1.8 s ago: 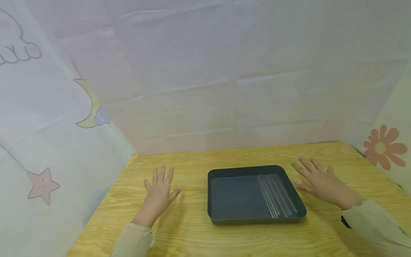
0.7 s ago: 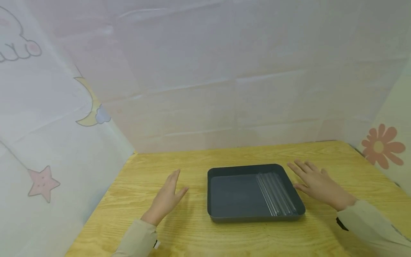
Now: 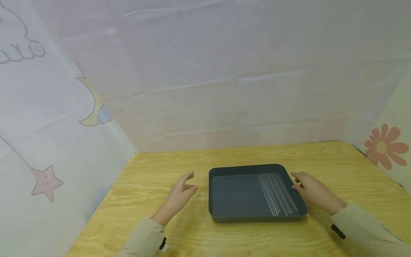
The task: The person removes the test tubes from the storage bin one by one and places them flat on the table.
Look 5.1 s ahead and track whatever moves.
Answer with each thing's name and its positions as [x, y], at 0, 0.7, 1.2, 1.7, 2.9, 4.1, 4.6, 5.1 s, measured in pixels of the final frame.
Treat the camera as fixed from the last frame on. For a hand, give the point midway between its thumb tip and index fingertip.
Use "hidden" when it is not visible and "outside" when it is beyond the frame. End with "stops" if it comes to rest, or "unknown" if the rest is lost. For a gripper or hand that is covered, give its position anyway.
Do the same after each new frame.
left hand: [200, 179] [209, 180] [220, 180] [235, 180] [257, 183] [267, 188] [268, 187] [274, 185]

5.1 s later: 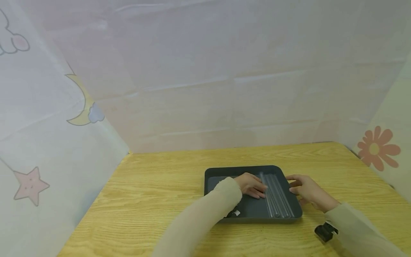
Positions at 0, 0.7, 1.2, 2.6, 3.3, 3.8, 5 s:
clear test tube: [266, 194] [261, 192] [256, 189] [246, 190] [240, 190] [234, 189] [223, 192]
left hand: [271, 186] [268, 180] [263, 174] [254, 173] [248, 173] [242, 172] [230, 175]

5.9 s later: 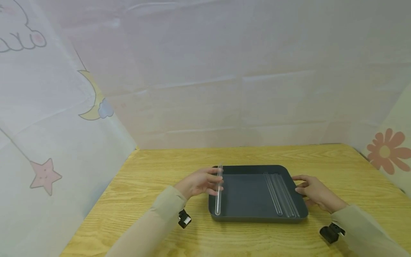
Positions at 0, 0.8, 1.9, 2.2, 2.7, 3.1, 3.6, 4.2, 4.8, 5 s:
clear test tube: [219, 191] [209, 190] [199, 190] [198, 191] [196, 192] [197, 194] [197, 194] [199, 194] [207, 195] [207, 195]
left hand: [226, 175] [216, 176] [205, 179] [203, 179] [200, 180] [202, 183] stops

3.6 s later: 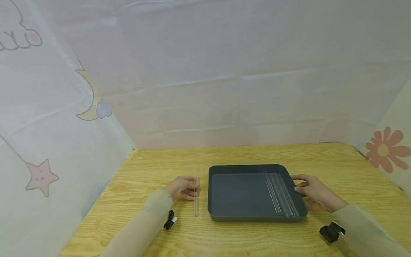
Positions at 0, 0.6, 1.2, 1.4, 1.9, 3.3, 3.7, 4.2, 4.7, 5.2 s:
clear test tube: [196, 194] [198, 194] [206, 194] stops
left hand: [201, 183] [203, 183] [202, 183] [201, 184] [203, 176] [226, 176] [231, 175] [239, 176] [243, 177] [246, 178]

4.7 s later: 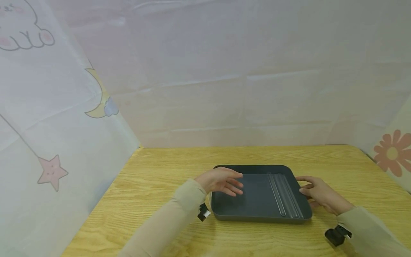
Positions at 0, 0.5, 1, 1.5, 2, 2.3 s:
left hand: [247, 177] [250, 178] [257, 178] [263, 179] [269, 180] [272, 182]

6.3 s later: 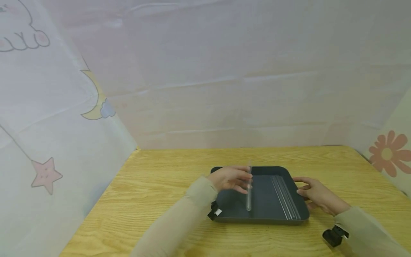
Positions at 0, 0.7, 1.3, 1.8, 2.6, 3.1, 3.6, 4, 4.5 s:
clear test tube: [249, 188] [242, 189] [234, 190] [229, 192] [217, 191] [209, 191] [203, 190] [198, 191] [196, 193]
left hand: [257, 172] [249, 174] [241, 175] [236, 177] [224, 177] [216, 178] [207, 178] [203, 180] [201, 183]

